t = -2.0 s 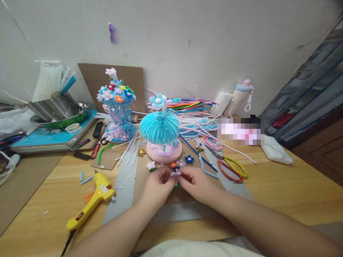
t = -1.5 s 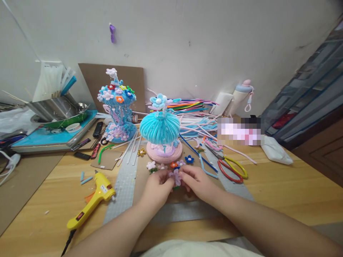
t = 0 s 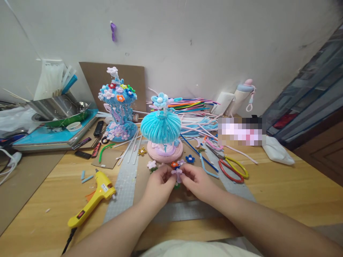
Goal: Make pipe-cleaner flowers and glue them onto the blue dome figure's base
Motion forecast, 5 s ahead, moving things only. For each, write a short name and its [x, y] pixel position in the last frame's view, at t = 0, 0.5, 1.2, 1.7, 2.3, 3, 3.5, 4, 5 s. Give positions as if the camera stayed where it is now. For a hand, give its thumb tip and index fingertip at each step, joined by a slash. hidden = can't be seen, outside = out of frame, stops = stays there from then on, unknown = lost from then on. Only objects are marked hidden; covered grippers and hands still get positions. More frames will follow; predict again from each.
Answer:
lilac pipe-cleaner flower: [177, 175] [177, 179] [178, 180] [178, 179] [156, 160] [157, 182] stops
left hand: [177, 175]/[177, 177] [177, 181]/[179, 185] [176, 181]/[174, 188] [178, 180]/[176, 186] [155, 158]/[155, 161] [153, 175]/[150, 181] [154, 179]/[155, 182] [158, 178]/[159, 182] [124, 165]/[124, 165]
right hand: [179, 175]/[179, 181] [181, 180]/[181, 186] [182, 182]/[184, 187] [180, 181]/[184, 187] [173, 189]/[163, 171] [178, 178]/[173, 156] [261, 133]/[255, 147] [231, 150]/[224, 148] [212, 141]/[214, 145]

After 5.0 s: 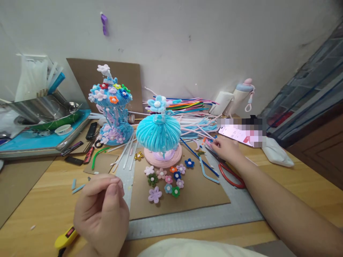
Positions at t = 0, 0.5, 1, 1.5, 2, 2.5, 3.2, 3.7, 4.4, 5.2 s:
left hand: [116, 182]/[116, 183] [116, 188]/[117, 189] [151, 198]/[159, 196] [173, 212]/[181, 213] [175, 211]/[182, 213] [157, 229]/[169, 228] [164, 184]/[165, 196] [162, 187]/[165, 181] [163, 189]/[167, 185] [164, 189]/[168, 186]
right hand: [211, 143]/[213, 147] [209, 145]/[211, 150] [216, 139]/[215, 141] [218, 140]/[214, 137] [207, 142]/[205, 140] [202, 138]/[202, 140] [175, 180]/[173, 182] [203, 142]/[206, 145] [216, 136]/[215, 138] [208, 125]/[207, 127]

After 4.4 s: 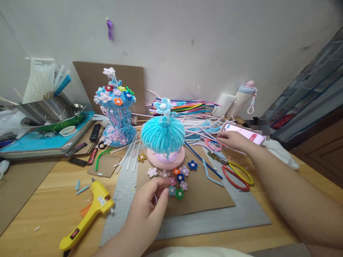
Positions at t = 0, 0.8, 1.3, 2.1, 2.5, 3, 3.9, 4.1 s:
long pale pink pipe cleaner: [248, 156] [248, 156] [248, 156] [248, 156] [228, 147] [235, 151] [227, 152] [226, 152]
left hand: [168, 191]/[171, 187] [169, 191]/[172, 188] [168, 191]/[172, 189] [153, 229]/[163, 206] [178, 224]/[190, 200] [178, 223]/[194, 206] [175, 222]/[192, 205] [174, 219]/[192, 204]
right hand: [219, 138]/[218, 140] [211, 127]/[210, 129] [212, 129]/[210, 128] [222, 123]/[217, 125] [234, 149]/[233, 146] [228, 148]/[232, 151] unknown

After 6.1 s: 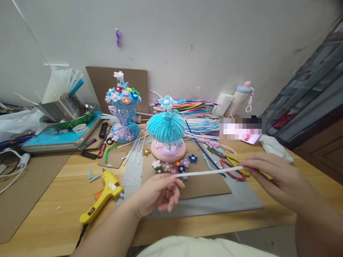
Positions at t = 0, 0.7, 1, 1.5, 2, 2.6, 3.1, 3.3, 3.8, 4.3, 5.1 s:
white pipe cleaner: [209, 172] [217, 172] [206, 180] [209, 175] [217, 179] [208, 176] [203, 178] [203, 180] [202, 179] [200, 180] [216, 179]
left hand: [177, 177]/[183, 188] [181, 178]/[178, 189] [183, 180]/[181, 188] [183, 185]/[180, 188] [180, 180]/[175, 184] [174, 179]/[176, 184] [173, 184]/[175, 189] [172, 183]/[176, 186] [173, 182]/[174, 187] [173, 186]/[177, 190] [173, 184]/[175, 188]
right hand: [249, 170]/[241, 166] [226, 176]/[218, 172] [194, 186]/[190, 189] [193, 180]/[187, 181] [187, 191]/[182, 194] [185, 186]/[180, 188] [184, 181]/[178, 184] [185, 194]/[180, 195] [184, 184]/[178, 186] [183, 189]/[181, 194] [183, 192]/[184, 199]

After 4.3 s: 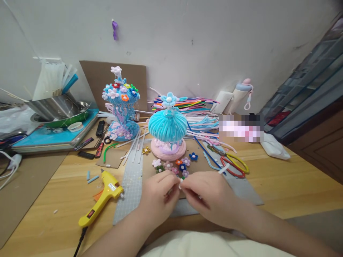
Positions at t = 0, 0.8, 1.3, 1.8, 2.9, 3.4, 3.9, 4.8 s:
white pipe cleaner: [204, 180] [220, 179] [180, 181] [176, 178] [204, 212] outside [82, 221] [135, 186]
left hand: [176, 186]/[180, 190] [176, 183]/[178, 188] [181, 181]/[179, 186] [174, 175]/[173, 181] [211, 211]/[201, 210] unknown
right hand: [187, 189]/[185, 194] [187, 192]/[188, 199] [183, 180]/[180, 184] [184, 189]/[184, 199] [208, 217]/[193, 214] [235, 217]/[241, 242] [217, 244]/outside [199, 230]/[194, 243]

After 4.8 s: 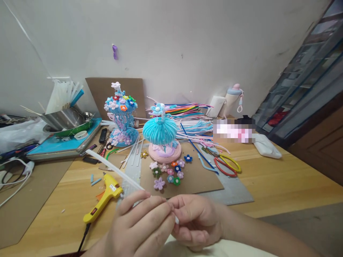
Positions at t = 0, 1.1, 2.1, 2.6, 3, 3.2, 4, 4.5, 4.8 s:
white pipe cleaner: [129, 180] [115, 207] [106, 207] [106, 204] [169, 218] [95, 247] [153, 178] [128, 210] [144, 229]
left hand: [161, 232]/[176, 220] [159, 214]/[165, 220] [156, 214]/[158, 221] [160, 207]/[165, 212] [162, 219]/[163, 226] [172, 225]/[167, 233] [173, 223]/[170, 227] [186, 230]/[191, 217] [189, 197]/[188, 199]
right hand: [178, 214]/[176, 226] [173, 221]/[178, 233] [174, 219]/[172, 231] [168, 206]/[174, 215] [176, 224]/[176, 233] [181, 232]/[176, 234] [178, 227]/[184, 238] [193, 222]/[187, 228] [188, 195]/[186, 200]

